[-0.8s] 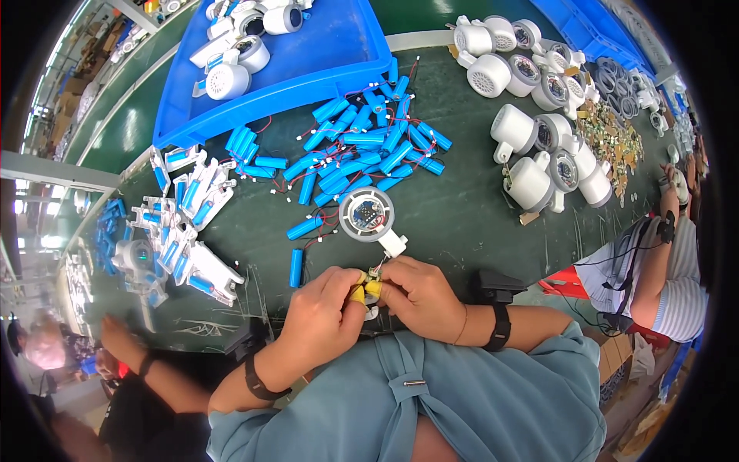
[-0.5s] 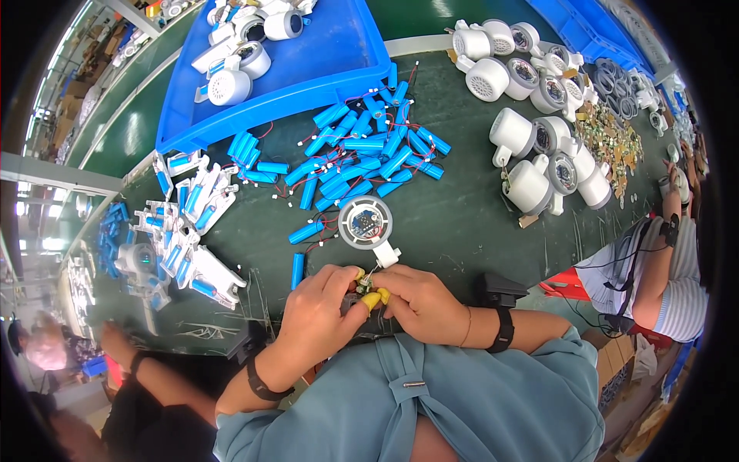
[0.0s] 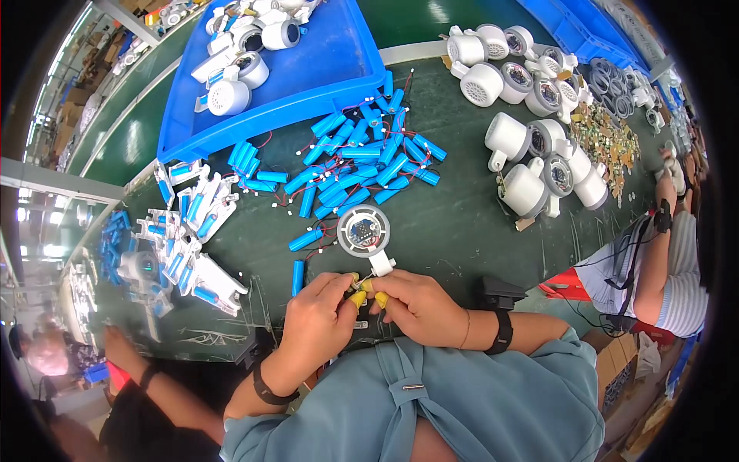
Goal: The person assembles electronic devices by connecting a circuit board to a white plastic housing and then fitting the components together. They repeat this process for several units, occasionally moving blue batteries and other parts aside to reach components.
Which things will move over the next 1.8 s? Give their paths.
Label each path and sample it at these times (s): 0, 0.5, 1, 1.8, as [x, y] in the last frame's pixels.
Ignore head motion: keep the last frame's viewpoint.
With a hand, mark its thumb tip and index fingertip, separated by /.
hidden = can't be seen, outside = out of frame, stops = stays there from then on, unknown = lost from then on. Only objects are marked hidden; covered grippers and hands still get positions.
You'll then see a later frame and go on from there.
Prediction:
round white fan housing with wired circuit board: [364, 233] [363, 233] [365, 233] [242, 293]
white handle shell with blue battery: [360, 320] [358, 320] [359, 322] [205, 331]
left hand: [347, 300]/[352, 277] [347, 300]/[350, 276] [351, 302]/[353, 277] [193, 306]/[198, 284]
right hand: [388, 301]/[367, 288] [403, 289]/[387, 277] [369, 265]/[386, 200] [390, 253]/[390, 209]

